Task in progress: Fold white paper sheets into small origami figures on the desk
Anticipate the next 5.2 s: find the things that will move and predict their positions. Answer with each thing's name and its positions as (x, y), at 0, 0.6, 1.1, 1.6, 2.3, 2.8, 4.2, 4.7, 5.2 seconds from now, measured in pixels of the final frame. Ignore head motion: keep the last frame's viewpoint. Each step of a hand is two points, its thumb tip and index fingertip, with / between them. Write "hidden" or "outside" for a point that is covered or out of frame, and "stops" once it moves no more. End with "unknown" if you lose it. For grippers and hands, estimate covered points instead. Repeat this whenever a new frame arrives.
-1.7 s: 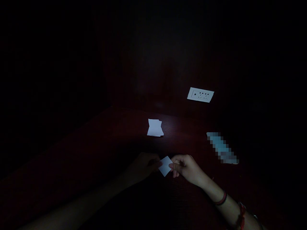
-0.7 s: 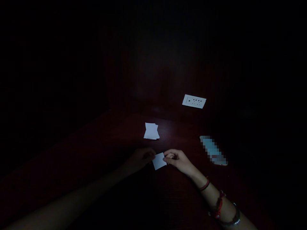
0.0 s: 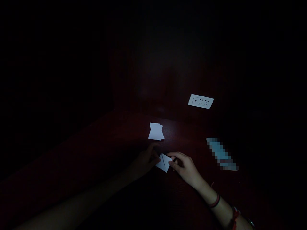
small folded white paper square: (164, 162) (164, 168) (164, 165) (164, 167) (168, 172) stops
left hand: (159, 159)/(160, 146) (164, 174)/(160, 164) (161, 163)/(163, 160) (159, 167)/(165, 168) (160, 178)/(168, 172) (160, 178)/(167, 169) (162, 182)/(170, 172) stops
right hand: (171, 163)/(167, 157) (169, 167)/(166, 163) (170, 166)/(164, 162) (169, 169)/(165, 167) (171, 169)/(167, 165) (171, 170)/(166, 166) (168, 166)/(167, 167) (177, 171)/(166, 168) (180, 172)/(166, 169)

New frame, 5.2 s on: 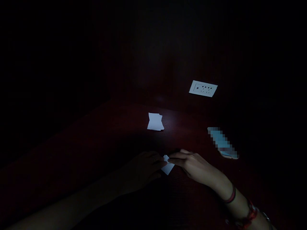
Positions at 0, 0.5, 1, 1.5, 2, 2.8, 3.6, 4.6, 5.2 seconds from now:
small folded white paper square: (167, 165) (167, 166) (167, 166) (166, 166) (167, 164) (167, 159) stops
left hand: (161, 174)/(169, 164) (159, 174)/(168, 164) (159, 172)/(169, 164) (157, 168)/(167, 164) (161, 170)/(166, 162) stops
right hand: (180, 164)/(166, 161) (182, 165)/(169, 161) (181, 164)/(169, 160) (180, 158)/(171, 153) (173, 163)/(168, 162) (174, 164)/(170, 162) (173, 159)/(170, 152) (174, 156)/(173, 157) (174, 162)/(170, 164)

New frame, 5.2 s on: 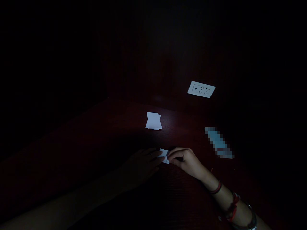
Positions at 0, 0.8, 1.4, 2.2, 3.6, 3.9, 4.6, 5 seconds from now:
right hand: (171, 160)/(167, 162) (173, 162)/(166, 164) (173, 164)/(168, 165) (173, 163)/(167, 162) (175, 156)/(168, 152) (173, 153)/(170, 154) (171, 150)/(168, 152) (170, 150)/(168, 152)

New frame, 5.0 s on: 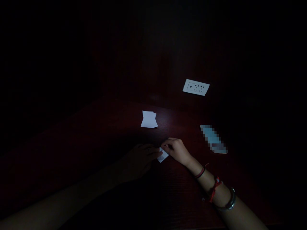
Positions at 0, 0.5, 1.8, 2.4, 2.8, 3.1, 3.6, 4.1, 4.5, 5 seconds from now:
left hand: (148, 162)/(162, 154) (149, 161)/(163, 154) (148, 163)/(161, 154) (147, 162)/(162, 154) (147, 161)/(161, 154) (152, 156)/(159, 149) (157, 159)/(157, 156) (156, 165)/(161, 154) stops
right hand: (164, 147)/(162, 149) (165, 148)/(162, 150) (172, 152)/(163, 151) (172, 152)/(162, 151) (166, 151)/(159, 150) (164, 153)/(164, 152) (165, 153)/(163, 145) (163, 155)/(164, 147) (166, 149)/(165, 149) (167, 150)/(166, 150)

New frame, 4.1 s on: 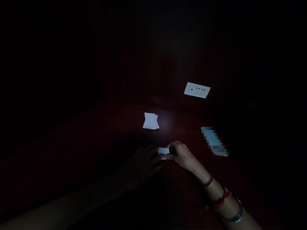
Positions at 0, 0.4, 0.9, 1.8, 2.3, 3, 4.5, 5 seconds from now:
small folded white paper square: (164, 153) (164, 153) (165, 153) (164, 154) (164, 154) (165, 153) (160, 159) (160, 160)
left hand: (159, 166)/(164, 155) (158, 165)/(164, 157) (158, 166)/(165, 157) (159, 166)/(165, 157) (157, 163)/(167, 155) (157, 163)/(167, 155) (155, 158)/(161, 153) (155, 159)/(156, 161)
right hand: (166, 157)/(166, 149) (169, 151)/(168, 150) (170, 152)/(169, 152) (173, 158)/(168, 161) (172, 160)/(167, 162) (172, 161)/(166, 157) (170, 159)/(166, 158) (169, 163)/(168, 162)

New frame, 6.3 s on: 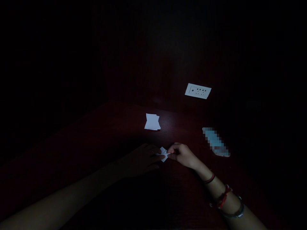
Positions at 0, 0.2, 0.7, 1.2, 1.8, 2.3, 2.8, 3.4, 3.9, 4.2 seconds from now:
left hand: (158, 167)/(167, 158) (157, 165)/(166, 157) (156, 165)/(166, 158) (155, 164)/(167, 160) (154, 163)/(166, 156) stops
right hand: (169, 156)/(168, 155) (171, 157)/(168, 155) (172, 157)/(168, 160) (172, 160)/(165, 160) (174, 162)/(166, 161) (174, 160)/(168, 160) (174, 161)/(169, 160) (176, 161)/(171, 161) (176, 161)/(167, 157) (178, 158)/(171, 158)

